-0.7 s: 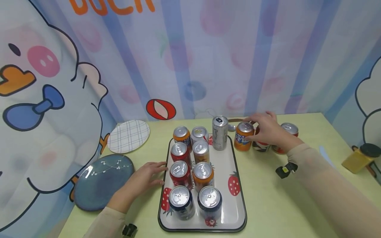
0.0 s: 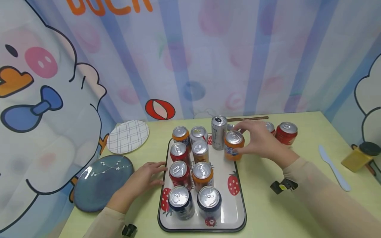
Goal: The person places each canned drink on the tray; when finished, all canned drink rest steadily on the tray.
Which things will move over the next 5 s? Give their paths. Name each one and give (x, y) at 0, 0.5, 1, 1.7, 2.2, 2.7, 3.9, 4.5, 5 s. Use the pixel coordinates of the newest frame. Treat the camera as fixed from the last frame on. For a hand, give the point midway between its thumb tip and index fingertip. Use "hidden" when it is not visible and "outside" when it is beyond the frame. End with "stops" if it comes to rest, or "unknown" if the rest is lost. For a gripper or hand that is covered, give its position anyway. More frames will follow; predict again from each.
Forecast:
orange Fanta can: (233, 145) (223, 156) stops
red Coca-Cola can: (268, 129) (268, 129) (268, 129) (263, 136) (261, 138) (247, 159) (227, 176) stops
right hand: (230, 139) (219, 148) (233, 139) (260, 129) (258, 132) (245, 153) (243, 151) (276, 129) (277, 131)

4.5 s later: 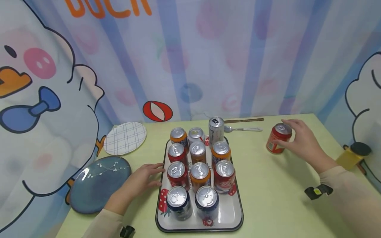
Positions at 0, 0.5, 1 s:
red soda can: (279, 138) (279, 139) (266, 158)
right hand: (271, 130) (272, 132) (258, 151)

